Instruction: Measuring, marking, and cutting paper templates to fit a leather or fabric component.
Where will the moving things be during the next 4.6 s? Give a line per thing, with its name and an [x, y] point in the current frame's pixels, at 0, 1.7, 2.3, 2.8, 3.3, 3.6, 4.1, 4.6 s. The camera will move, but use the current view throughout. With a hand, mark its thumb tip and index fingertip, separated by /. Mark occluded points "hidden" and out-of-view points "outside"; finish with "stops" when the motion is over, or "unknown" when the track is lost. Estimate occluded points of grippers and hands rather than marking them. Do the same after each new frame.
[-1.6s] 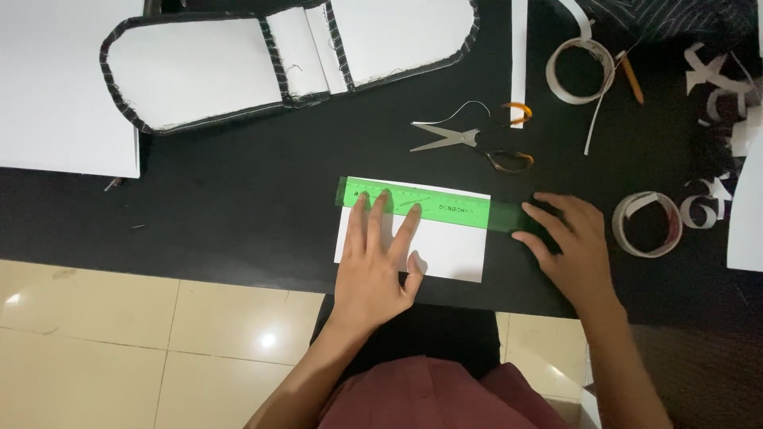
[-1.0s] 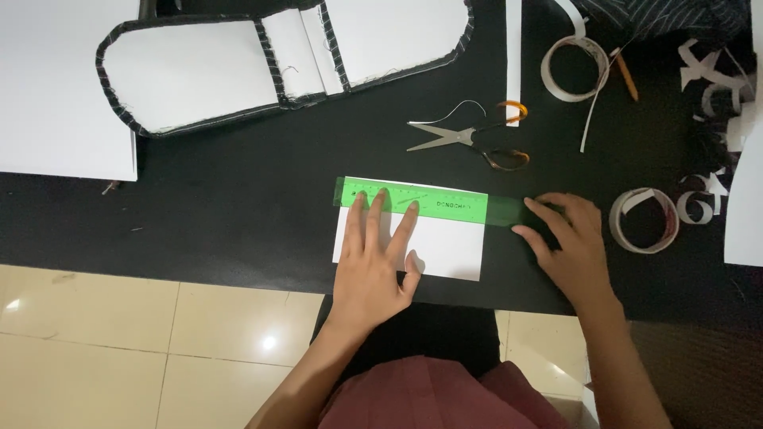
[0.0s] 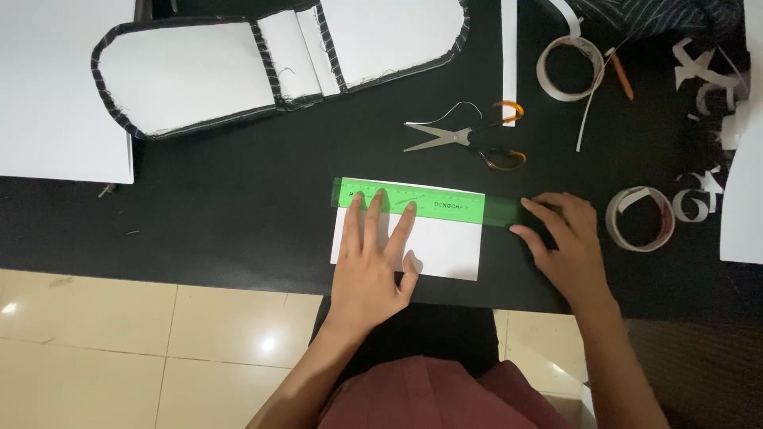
orange pencil: [622, 75] hidden [414, 155] [412, 157] [467, 163] [540, 181] [558, 179] [391, 141]

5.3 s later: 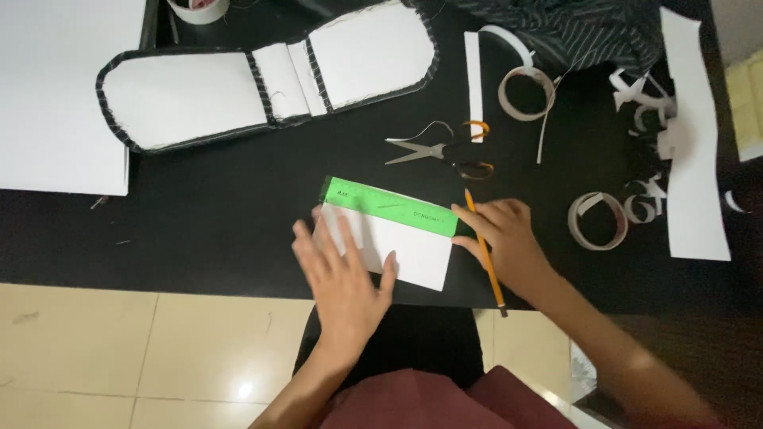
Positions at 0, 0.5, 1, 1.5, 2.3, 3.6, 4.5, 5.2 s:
green transparent ruler: [420, 214] [481, 108] [547, 99] [547, 99] [553, 103] stops
small white rectangular paper: [389, 234] [380, 227] [374, 218] [293, 204] [362, 90] [377, 7] outside outside
orange pencil: [485, 253] [552, 167] [581, 126] [545, 141] [578, 93] stops
orange and black handled scissors: [439, 151] [439, 151] [439, 151] [439, 151] [448, 145] [505, 75] [427, 121] [428, 120]
left hand: [391, 255]/[348, 210] [380, 255]/[299, 202] [365, 242]/[307, 201] [242, 185]/[243, 176] [333, 73]/[330, 63] [399, 72]/[390, 93] [344, 44]/[343, 74] [346, 38]/[345, 68]
right hand: [455, 239]/[452, 204] [520, 171]/[540, 117] [581, 139]/[571, 97] [584, 123]/[582, 113] [477, 165]/[480, 137] [501, 88]/[478, 124] [413, 148]/[430, 171] [413, 144]/[431, 171]

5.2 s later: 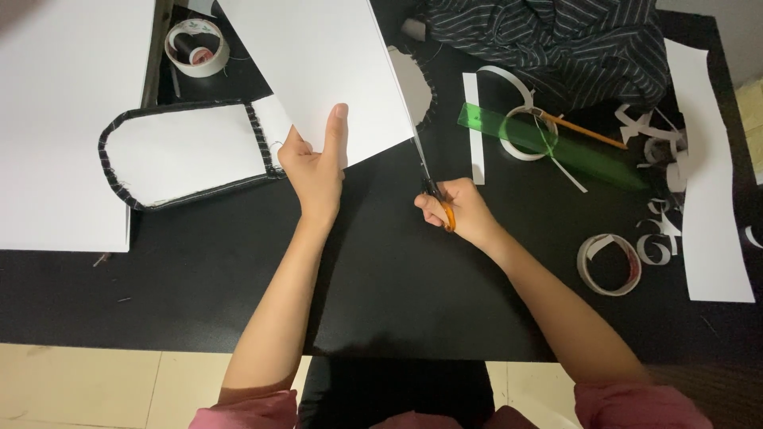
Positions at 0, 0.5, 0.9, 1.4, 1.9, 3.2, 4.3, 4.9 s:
small white rectangular paper: [324, 57] [323, 56] [322, 56] [322, 55] [321, 55] [345, 66] [359, 71] [372, 76]
left hand: [338, 105]/[339, 132] [337, 102]/[337, 132] [337, 100]/[336, 132] [338, 101]/[336, 128] [337, 97]/[337, 124] [356, 120]/[354, 143] [368, 118]/[361, 146] [384, 118]/[370, 153]

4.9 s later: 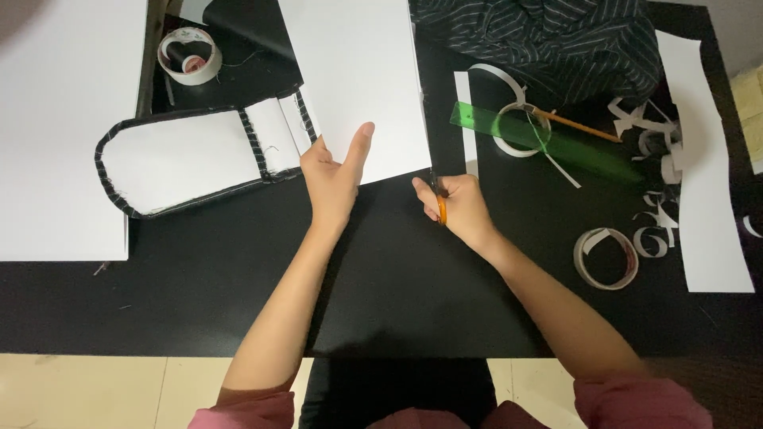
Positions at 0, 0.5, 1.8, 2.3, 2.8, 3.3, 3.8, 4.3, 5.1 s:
small white rectangular paper: [359, 79] [358, 78] [383, 90] [380, 90] [380, 90] [378, 89] [387, 94] [404, 106] [404, 105]
orange and black handled scissors: [433, 173] [432, 173] [445, 178] [444, 178] [443, 177] [442, 178] [448, 180] [455, 188] [453, 186]
left hand: [372, 120]/[360, 155] [368, 127]/[359, 159] [385, 126]/[376, 154] [382, 136]/[373, 162] [381, 137]/[373, 164] [382, 134]/[372, 163] [385, 138]/[377, 163] [403, 147]/[392, 170] [400, 145]/[390, 169]
right hand: [409, 181]/[432, 219] [413, 179]/[433, 218] [418, 181]/[436, 214] [419, 180]/[437, 211] [423, 181]/[437, 213] [420, 181]/[437, 213] [417, 181]/[438, 213] [427, 175]/[444, 208] [429, 170]/[445, 207]

